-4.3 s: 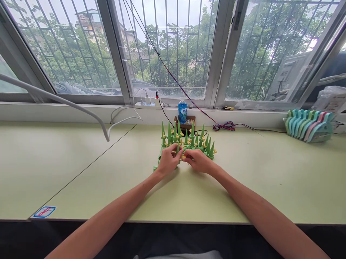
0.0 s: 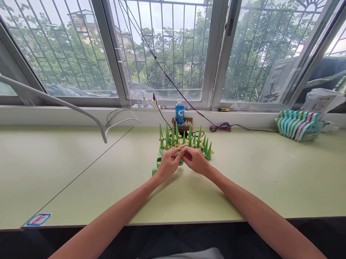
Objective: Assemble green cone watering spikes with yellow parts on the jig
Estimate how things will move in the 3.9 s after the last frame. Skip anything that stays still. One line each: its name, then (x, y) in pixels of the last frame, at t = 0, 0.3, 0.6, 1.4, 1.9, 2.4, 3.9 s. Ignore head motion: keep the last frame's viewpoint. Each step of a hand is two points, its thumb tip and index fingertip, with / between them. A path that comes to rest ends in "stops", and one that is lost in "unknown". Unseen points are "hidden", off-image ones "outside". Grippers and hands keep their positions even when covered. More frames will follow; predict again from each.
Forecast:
green cone watering spike: (181, 155) (183, 148) (183, 128) hidden hidden hidden hidden
small yellow valve: (185, 146) (186, 144) (187, 123) hidden hidden hidden hidden
left hand: (185, 151)/(187, 151) (181, 148)/(182, 145) (185, 153)/(185, 157) (190, 158)/(190, 161) (191, 159)/(191, 164) (191, 160)/(191, 166) (200, 181)/(189, 185)
right hand: (183, 156)/(183, 158) (184, 152)/(187, 153) (185, 124)/(186, 128) (183, 125)/(183, 131) (181, 127)/(182, 133) (181, 125)/(182, 123) (179, 163)/(180, 165)

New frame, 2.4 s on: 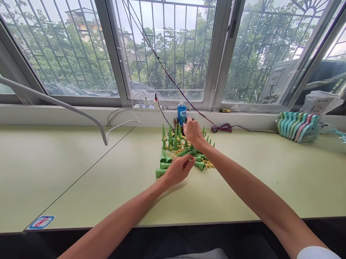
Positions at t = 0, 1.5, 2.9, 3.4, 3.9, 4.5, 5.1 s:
green cone watering spike: hidden hidden (177, 156) (180, 153) (184, 151) (182, 149) (165, 147)
left hand: (194, 161)/(194, 166) (204, 181)/(193, 186) (177, 171)/(174, 156) (181, 166)/(177, 153) (185, 159)/(181, 150) (183, 153)/(183, 153) (170, 142)/(165, 147)
right hand: (184, 125)/(185, 124) (181, 164)/(183, 166) (189, 151)/(189, 155) (193, 146)/(193, 150) (195, 143)/(195, 148) (194, 145)/(191, 145) (185, 155)/(178, 151)

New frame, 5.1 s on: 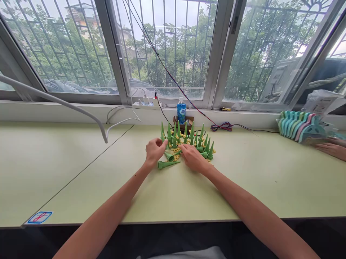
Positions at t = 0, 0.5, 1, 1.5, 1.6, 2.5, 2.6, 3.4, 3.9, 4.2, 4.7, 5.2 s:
green cone watering spike: (164, 145) (168, 147) (168, 148) (168, 149) (168, 149) (168, 149) (168, 149) (169, 148) (169, 148) (169, 148) (168, 146) (178, 148)
left hand: (168, 140)/(164, 145) (170, 140)/(167, 146) (170, 142)/(167, 148) (169, 142)/(167, 148) (169, 142)/(167, 148) (169, 141)/(167, 148) (169, 141)/(167, 148) (169, 141)/(167, 148) (169, 141)/(167, 148) (170, 141)/(167, 148) (171, 141)/(168, 147) (183, 148)/(179, 152)

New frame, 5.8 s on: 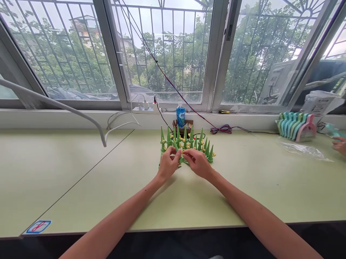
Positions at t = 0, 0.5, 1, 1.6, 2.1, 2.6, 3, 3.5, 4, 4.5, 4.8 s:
green cone watering spike: (177, 150) (177, 150) (177, 150) (176, 150) (176, 150) (176, 150) (177, 152) (178, 154) (180, 156) stops
left hand: (182, 151)/(176, 156) (183, 151)/(177, 155) (183, 152)/(180, 155) (183, 151)/(178, 155) (183, 151)/(176, 157) (183, 150)/(176, 156) (183, 151)/(177, 157) (182, 149)/(180, 157) (173, 145)/(183, 155) (180, 147)/(180, 154) (181, 148)/(179, 157)

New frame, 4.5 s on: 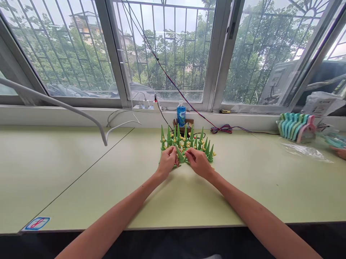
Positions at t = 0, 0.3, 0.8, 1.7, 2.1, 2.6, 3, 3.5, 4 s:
small yellow valve: (184, 153) (185, 152) (186, 152) (189, 149) (190, 148) (189, 149) (189, 151) stops
left hand: (179, 146)/(180, 153) (181, 147)/(178, 156) (182, 148)/(181, 157) (187, 154)/(184, 150) (179, 146)/(181, 162) (181, 148)/(187, 165) (186, 150)/(185, 158) (189, 156)/(185, 159) (188, 155)/(187, 157)

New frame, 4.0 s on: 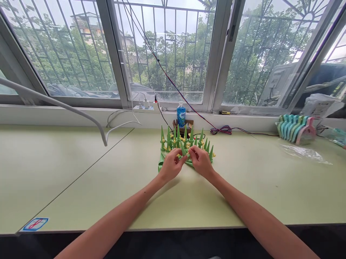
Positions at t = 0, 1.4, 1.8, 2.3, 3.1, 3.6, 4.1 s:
left hand: (188, 156)/(187, 157) (186, 153)/(184, 158) (178, 146)/(182, 155) (181, 148)/(186, 157) (187, 153)/(185, 151) (187, 156)/(184, 150) (188, 156)/(185, 152)

